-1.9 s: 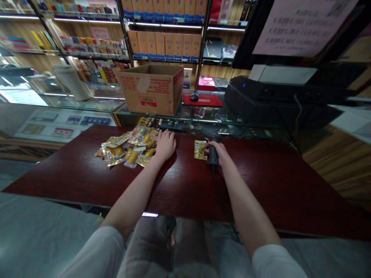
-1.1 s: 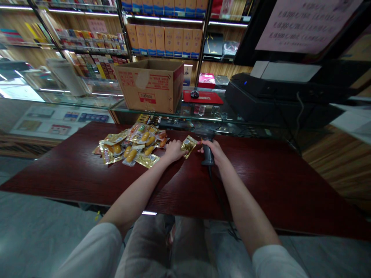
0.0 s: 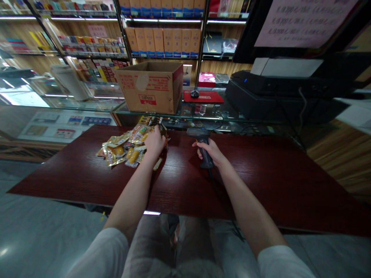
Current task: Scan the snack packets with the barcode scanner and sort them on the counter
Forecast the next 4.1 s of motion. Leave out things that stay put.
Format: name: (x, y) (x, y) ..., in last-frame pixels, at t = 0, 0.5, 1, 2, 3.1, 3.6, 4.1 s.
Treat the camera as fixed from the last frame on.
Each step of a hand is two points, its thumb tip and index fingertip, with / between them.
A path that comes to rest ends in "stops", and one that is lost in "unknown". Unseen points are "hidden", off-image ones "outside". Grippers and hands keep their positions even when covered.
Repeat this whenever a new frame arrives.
black barcode scanner: (204, 149) (199, 146) (186, 144) (143, 141) (157, 145) (147, 143) hidden
gold foil snack packet: (163, 130) (168, 133) (165, 136) hidden (185, 136) (214, 138) (218, 147)
left hand: (163, 136)/(159, 129) (173, 134)/(170, 133) (192, 135)/(191, 139) (146, 127)/(150, 137) (161, 136)/(166, 146) (150, 129)/(157, 136) unknown
right hand: (196, 143)/(199, 141) (198, 140)/(199, 140) (186, 147)/(187, 137) unknown

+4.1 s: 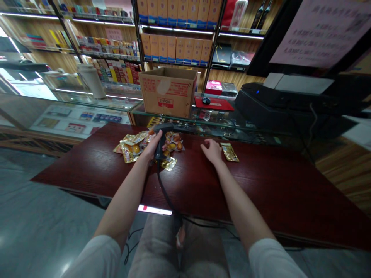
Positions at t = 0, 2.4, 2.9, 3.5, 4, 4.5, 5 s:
black barcode scanner: hidden hidden (158, 142) (166, 146) (171, 152) (164, 144) (158, 141)
small red snack packet: hidden hidden hidden (192, 141) (194, 140) (205, 136) (209, 141)
right hand: (203, 145)/(205, 142) (189, 139)/(190, 133) (180, 138)/(182, 138) (193, 141)/(195, 137) (193, 136)/(196, 137) (204, 138)/(203, 137) (206, 143)/(208, 142)

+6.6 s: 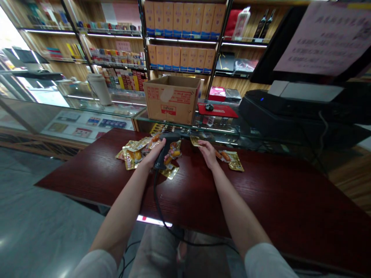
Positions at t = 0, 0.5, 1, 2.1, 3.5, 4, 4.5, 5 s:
black barcode scanner: (165, 149) (167, 152) (171, 155) (154, 144) (162, 147) (155, 144) (149, 143) (159, 147)
gold foil snack packet: (196, 142) (191, 146) (190, 148) (214, 153) stops
clear packet with yellow snack: hidden hidden hidden (176, 154) (195, 144) (207, 147) (207, 150) (207, 150)
clear packet with yellow snack: hidden hidden hidden hidden hidden (169, 151) (169, 151) (198, 147)
left hand: (167, 137)/(173, 144) (171, 139)/(175, 148) (175, 144)/(175, 156) (154, 133)/(160, 142) (164, 136)/(169, 146) (154, 133)/(162, 140) (149, 131)/(158, 142) (161, 135)/(164, 145)
right hand: (200, 146)/(200, 146) (192, 149)/(194, 145) (192, 151)/(191, 148) (192, 151)/(193, 145) (191, 143)/(190, 140) (202, 145)/(203, 144) (174, 147)/(177, 149) (201, 138)/(198, 142)

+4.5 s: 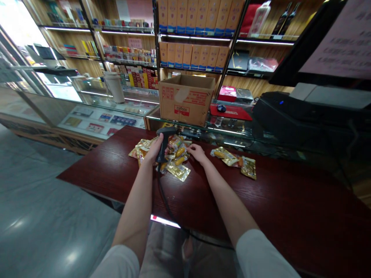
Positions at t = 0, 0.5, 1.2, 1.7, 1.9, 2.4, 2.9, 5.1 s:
black barcode scanner: (163, 143) (173, 149) (178, 152) (181, 153) (181, 153) (169, 145) (172, 148) (167, 145)
clear packet with yellow snack: (181, 152) (211, 150) (204, 148) (203, 147) (203, 147) (218, 153) (221, 156) hidden
small red snack packet: hidden (195, 147) (195, 147) (195, 147) (195, 147) (195, 147) (194, 147) (211, 150)
left hand: (163, 131)/(171, 143) (176, 136)/(178, 146) (181, 140)/(183, 149) (185, 142)/(186, 155) (185, 141)/(186, 154) (170, 131)/(177, 143) (172, 133)/(178, 143) (167, 132)/(176, 141)
right hand: (186, 148)/(188, 150) (214, 140)/(210, 144) (202, 146)/(201, 142) (199, 147)/(198, 141) (200, 147)/(200, 139) (224, 152)/(225, 143) (192, 151)/(194, 144) (212, 154)/(210, 151)

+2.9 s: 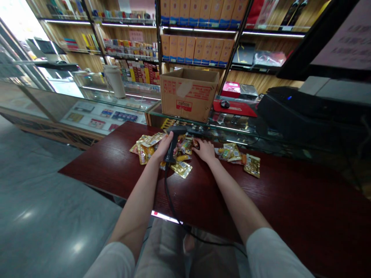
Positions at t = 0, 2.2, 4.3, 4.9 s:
small red snack packet: (195, 144) (212, 147) hidden hidden
gold foil snack packet: (186, 146) (186, 146) (219, 153) (218, 155)
right hand: (194, 148)/(196, 141) (214, 151)/(212, 147) (224, 143)/(226, 137) (215, 149)/(215, 145)

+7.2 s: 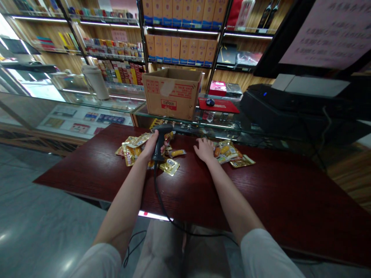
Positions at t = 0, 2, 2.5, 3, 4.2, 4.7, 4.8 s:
black barcode scanner: (159, 141) (163, 144) (143, 139) (142, 142) (160, 149) stops
clear packet with yellow snack: (178, 153) (198, 140) hidden hidden hidden hidden hidden
gold foil snack packet: hidden hidden (162, 139) (165, 136) (199, 144) (192, 146) (190, 146)
left hand: (159, 127)/(168, 137) (167, 132)/(170, 141) (149, 133)/(146, 136) (148, 134)/(147, 138) (165, 140)/(169, 144) (165, 140)/(167, 145) (163, 141)/(166, 146)
right hand: (193, 147)/(195, 143) (199, 140)/(196, 134) (200, 149)/(196, 147) (164, 138)/(168, 134) (209, 132)/(205, 137) (197, 142)/(200, 138) (194, 145)/(195, 139)

